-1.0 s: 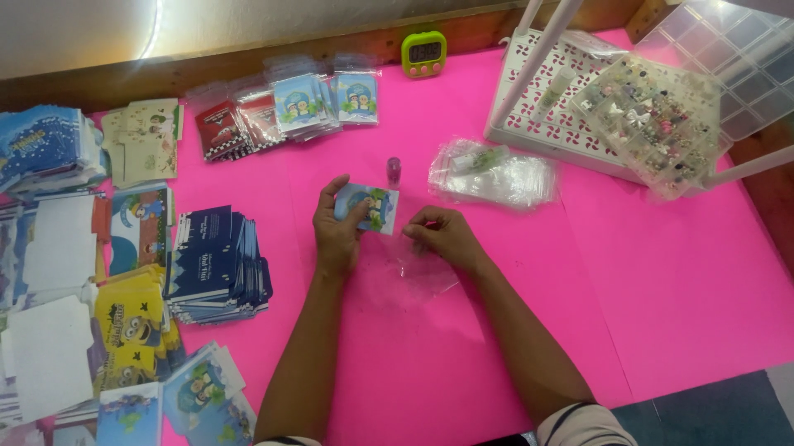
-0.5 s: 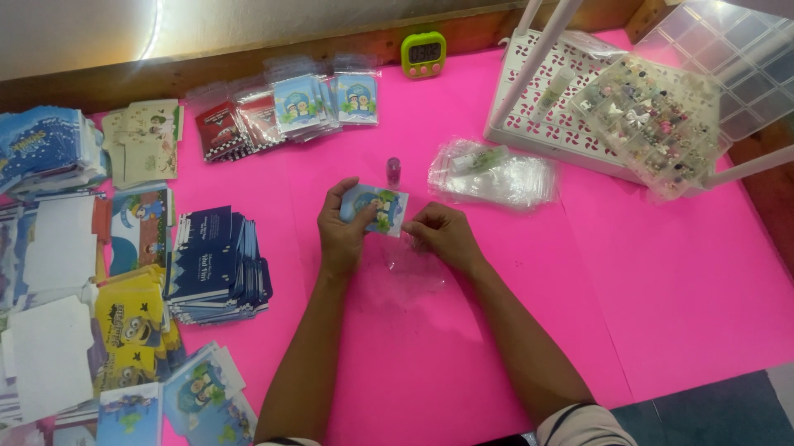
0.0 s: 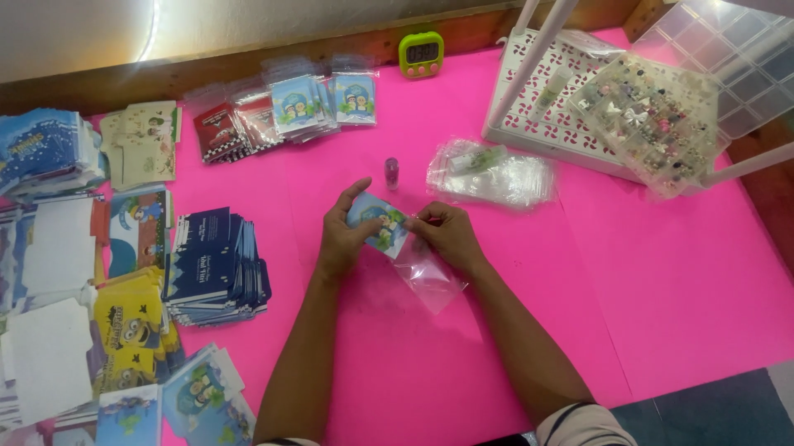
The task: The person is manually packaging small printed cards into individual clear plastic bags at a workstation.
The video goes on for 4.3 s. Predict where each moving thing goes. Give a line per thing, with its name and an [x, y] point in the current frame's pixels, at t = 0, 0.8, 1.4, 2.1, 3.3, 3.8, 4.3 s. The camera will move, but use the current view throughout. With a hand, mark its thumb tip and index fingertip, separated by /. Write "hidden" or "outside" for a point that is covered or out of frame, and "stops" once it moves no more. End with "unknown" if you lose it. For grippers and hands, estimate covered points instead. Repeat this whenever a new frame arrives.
light blue cartoon card: [380, 224] [382, 231] [393, 231] [395, 217] [416, 235] [419, 250] [422, 252]
small clear plastic bag: [426, 270] [423, 268] [422, 263] [422, 254] stops
left hand: [377, 224]/[367, 183] [380, 230]/[365, 182] [398, 236]/[376, 180] [376, 210]/[373, 190] [391, 218]/[391, 208] [403, 229]/[398, 221] [408, 236]/[407, 221]
right hand: [407, 222]/[413, 225] [404, 231]/[404, 225] [407, 227]/[409, 221] [413, 229]/[410, 220] [414, 227]/[413, 196] [416, 214]/[416, 210] [415, 207]/[416, 207]

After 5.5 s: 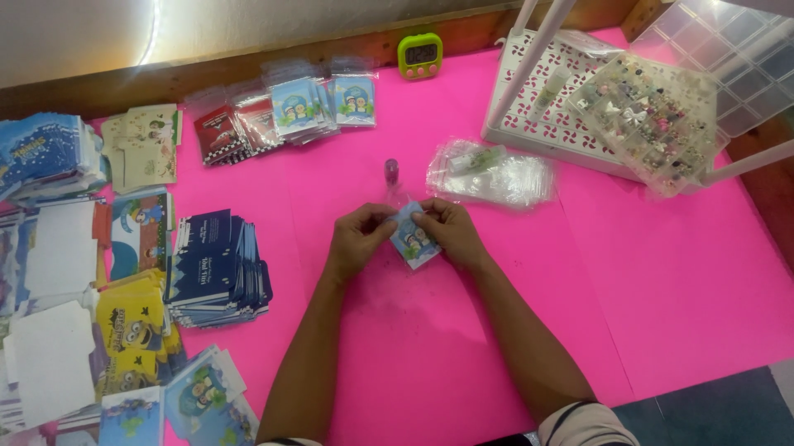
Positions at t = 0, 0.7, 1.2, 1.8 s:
light blue cartoon card: [413, 237] [415, 238] [418, 248] [341, 181]
small clear plastic bag: [411, 232] [413, 233] [415, 243] [339, 178]
left hand: [394, 222]/[396, 210] [395, 225]/[396, 215] [395, 231]/[397, 219] [332, 195]/[316, 173]
right hand: [405, 217]/[404, 211] [407, 223]/[405, 211] [409, 234]/[405, 222] [424, 208]/[419, 198]

